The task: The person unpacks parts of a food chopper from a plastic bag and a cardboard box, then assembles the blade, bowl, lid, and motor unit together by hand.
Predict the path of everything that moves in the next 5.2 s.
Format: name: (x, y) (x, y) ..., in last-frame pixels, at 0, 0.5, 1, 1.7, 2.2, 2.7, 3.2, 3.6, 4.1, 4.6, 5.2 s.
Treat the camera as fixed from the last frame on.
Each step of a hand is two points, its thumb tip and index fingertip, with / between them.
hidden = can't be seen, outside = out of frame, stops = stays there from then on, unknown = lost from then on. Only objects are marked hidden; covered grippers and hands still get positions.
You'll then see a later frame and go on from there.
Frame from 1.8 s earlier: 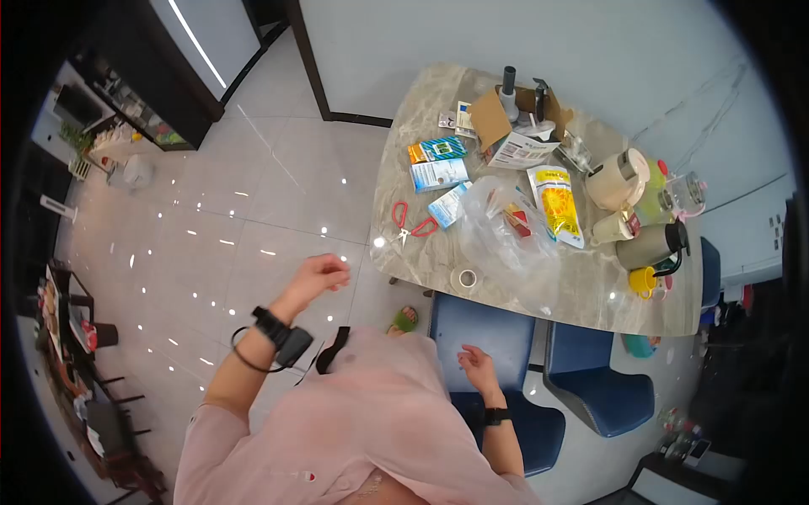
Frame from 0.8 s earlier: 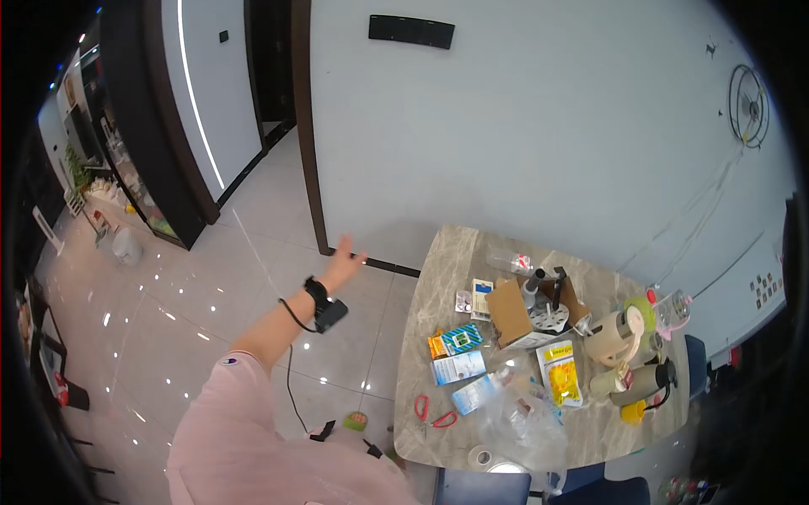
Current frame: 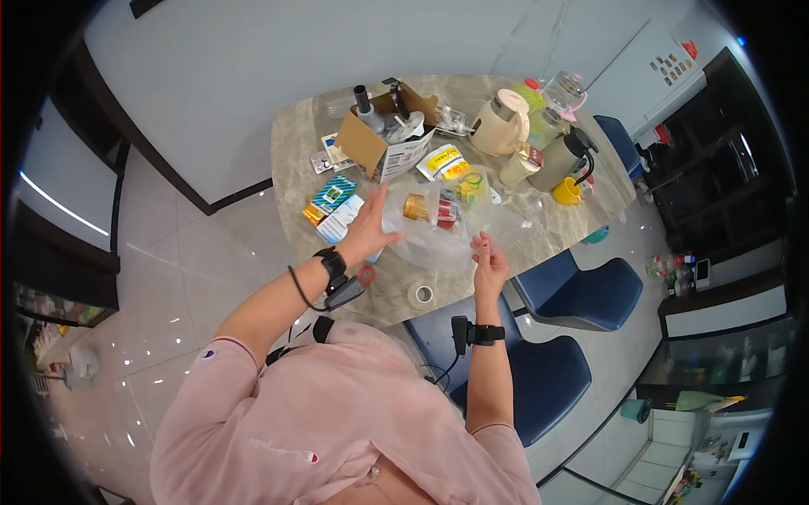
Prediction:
clear plastic bag with blue print: (436, 221) (429, 231) (433, 220) (434, 241) (365, 242) (300, 206) (292, 256) (299, 254) (324, 260) (342, 238) (307, 227)
iced tea bottle: (430, 211) (430, 211) (426, 213) (416, 217) (424, 293) (442, 229) (432, 228) (431, 218) stops
left hand: (398, 233)/(387, 186) (380, 226)/(382, 219) (286, 279)/(288, 271) (327, 249)/(319, 210) (307, 193)/(315, 193) (240, 219)/(255, 209) (213, 240)/(234, 221) (248, 220)/(251, 203) (273, 203)/(286, 192) (248, 219)/(289, 227) (212, 222)/(253, 206)
right hand: (481, 243)/(481, 237) (440, 250)/(441, 236) (421, 210)/(423, 204) (419, 233)/(416, 225) (435, 322)/(432, 302) (437, 258)/(452, 234) (432, 241)/(459, 225) (447, 267)/(468, 262) (408, 222)/(407, 214) (426, 218)/(421, 208) (416, 232)/(418, 231)

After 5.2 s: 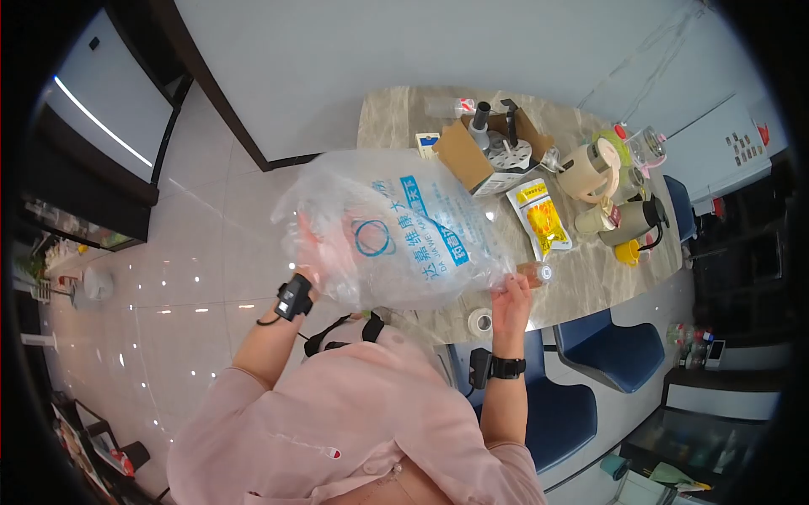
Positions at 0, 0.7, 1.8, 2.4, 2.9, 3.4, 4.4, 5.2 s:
clear plastic bag with blue print: (392, 231) (413, 249) (382, 241) (353, 225) (376, 226) (393, 235) (435, 263) (445, 272)
left hand: (298, 209)/(350, 203) (383, 228)/(398, 229) (341, 242)/(350, 244) (317, 219)/(340, 227) (337, 243)/(340, 236) (325, 234)/(309, 186) (424, 259)/(442, 230) (418, 263)/(427, 248)
right hand: (512, 278)/(514, 278) (489, 300)/(507, 280) (493, 167)/(506, 157) (480, 187)/(482, 184) (450, 236)/(443, 240) (479, 262)/(500, 221) (456, 303)/(532, 253) (479, 290)/(481, 265)

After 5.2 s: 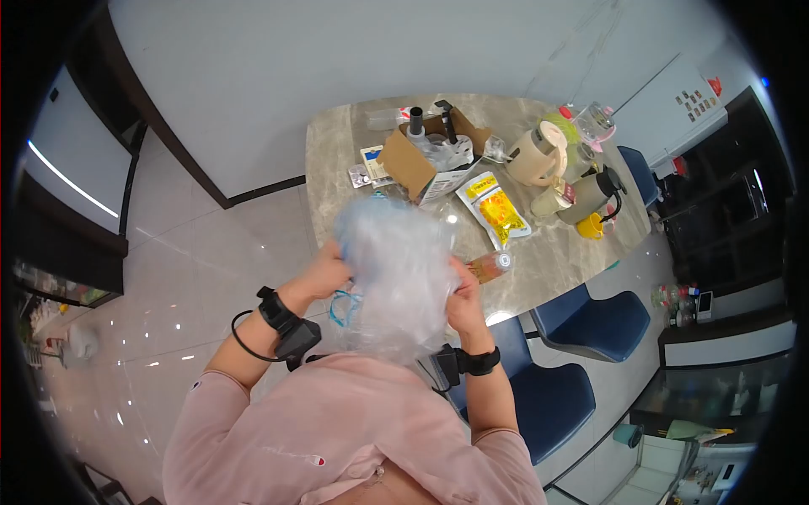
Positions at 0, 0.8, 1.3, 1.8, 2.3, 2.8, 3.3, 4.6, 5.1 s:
clear plastic bag with blue print: (394, 275) (418, 269) (407, 283) (401, 169) (420, 176) (433, 182) (438, 174) (361, 165) (371, 134)
red-handled scissors: hidden hidden (380, 302) (380, 302) (380, 302) (380, 302) (380, 302) (395, 300) (417, 283)
left hand: (368, 271)/(374, 256) (395, 278)/(399, 259) (375, 238)/(403, 235) (380, 170)/(398, 159) (444, 161)/(449, 156) (427, 194)/(420, 181) (438, 187)/(431, 173) (360, 165)/(351, 162) (367, 139)/(368, 133)
right hand: (430, 287)/(427, 262) (468, 277)/(469, 240) (437, 298)/(434, 291) (458, 319)/(460, 303) (450, 407)/(449, 402) (446, 385)/(444, 380) (426, 372)/(427, 365) (389, 315)/(398, 311) (413, 290)/(412, 292)

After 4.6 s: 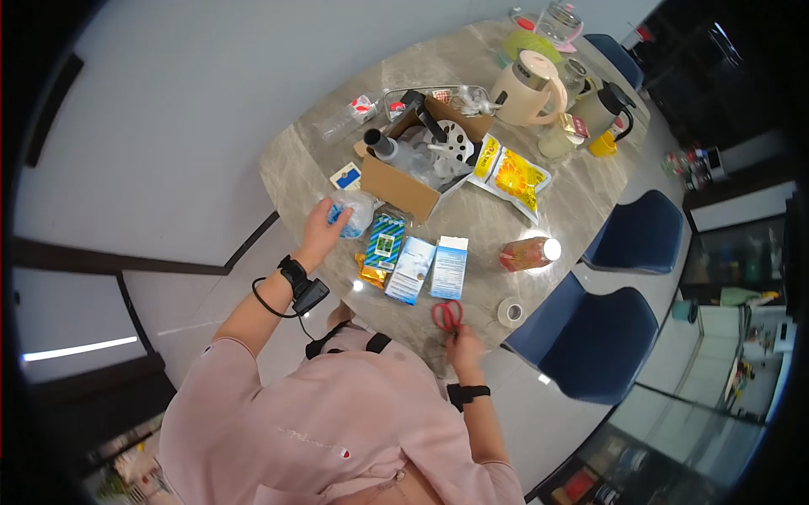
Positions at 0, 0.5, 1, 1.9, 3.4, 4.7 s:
clear plastic bag with blue print: (350, 212) (342, 163) (315, 141) stops
open cardboard box: (422, 162) (422, 162) (422, 162) (422, 162) (422, 162) (423, 145)
red-handled scissors: (449, 319) (465, 298) (472, 252) hidden (489, 256) (489, 256)
white perforated disc: (451, 143) (451, 143) (451, 143) (473, 201) (438, 312) (438, 312)
grey chopper drive unit with dark shaft: (393, 151) (393, 151) (393, 151) (407, 154) (497, 308) hidden
pale grey chopper lid: hidden hidden hidden (408, 134) (424, 149) (431, 153)
small clear plastic wrapper: (437, 167) (437, 167) (437, 167) (459, 189) (449, 236) (449, 236)
left hand: (348, 211)/(335, 210) (337, 171)/(333, 157) (370, 162)/(358, 125) (384, 154)/(387, 132) (421, 177)/(426, 152) (416, 188)/(436, 158)
right hand: (450, 338)/(457, 330) (466, 311)/(467, 313) (478, 252)/(492, 242) (501, 214)/(497, 213) (482, 325)/(507, 313) (441, 198)/(446, 187)

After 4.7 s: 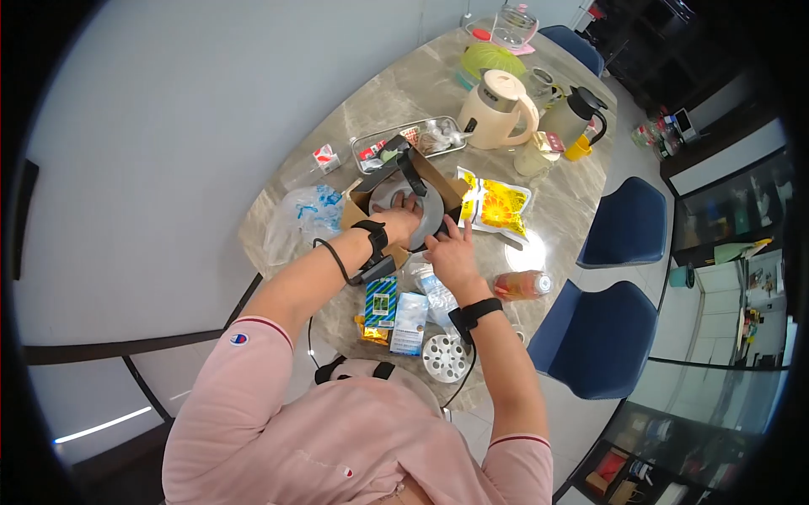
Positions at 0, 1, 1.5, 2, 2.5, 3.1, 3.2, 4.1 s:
open cardboard box: (402, 205) (433, 212) (401, 190) (406, 180) stops
white perforated disc: (445, 357) (445, 357) (445, 357) (445, 357) (445, 357) (445, 357) (451, 372) (454, 381)
clear chopper bowl with blade: hidden (444, 219) (405, 261) (319, 276) (290, 282) (362, 322) (391, 329) (413, 339)
pale grey chopper lid: (411, 206) (424, 204) (373, 235) (277, 260) (255, 270) (347, 297) (376, 311) (336, 291)
small clear plastic wrapper: (434, 285) hidden hidden (428, 261) (450, 278) stops
white and blue medicine box: (410, 323) (410, 323) (410, 323) (410, 323) (387, 270) (378, 247) stops
blue and green striped box: (380, 302) (380, 302) (380, 302) (380, 302) (361, 289) (325, 245) stops
small orange foil packet: (373, 332) (373, 332) (373, 332) (373, 332) (358, 314) (326, 277) stops
left hand: (402, 246)/(416, 209) (440, 216)/(431, 198) (354, 284)/(367, 238) (271, 293)/(295, 248) (250, 295)/(267, 273) (337, 335)/(337, 310) (370, 348)/(373, 319) (303, 293)/(318, 276)
right hand: (429, 256)/(432, 244) (442, 260)/(440, 254) (430, 253)/(430, 246) (414, 291)/(422, 275) (375, 316)/(378, 275) (413, 369)/(427, 343) (429, 374)/(444, 349) (469, 371)/(470, 362)

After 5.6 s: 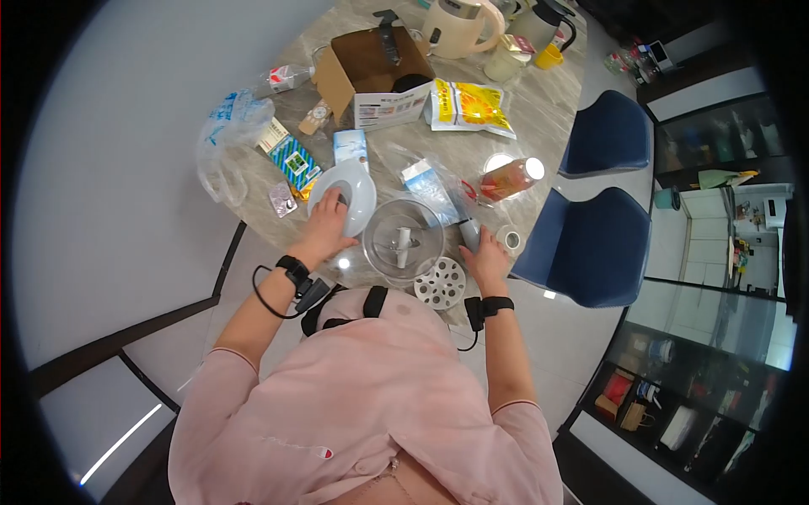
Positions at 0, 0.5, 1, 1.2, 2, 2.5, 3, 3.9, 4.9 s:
grey chopper drive unit with dark shaft: (471, 235) (488, 267) (510, 254) (502, 254) (462, 231) (461, 236) (460, 234) (470, 234) (454, 262)
small round grey cap: (339, 196) (340, 204) (337, 207) (359, 209) (439, 243) (440, 238) (416, 230) (394, 232) (398, 221)
left hand: (352, 238)/(340, 207) (335, 223)/(336, 203) (333, 209)/(324, 197) (355, 200)/(354, 190) (425, 254)/(413, 245) (426, 247)/(426, 204) (415, 256)/(421, 211) (390, 231)/(406, 225) (397, 249)/(405, 196)
right hand: (464, 247)/(484, 227) (481, 282)/(490, 267) (519, 267)/(497, 250) (522, 253)/(487, 243) (477, 230)/(451, 220) (479, 229)/(447, 220) (478, 231)/(447, 222) (487, 240)/(463, 224) (451, 280)/(463, 246)

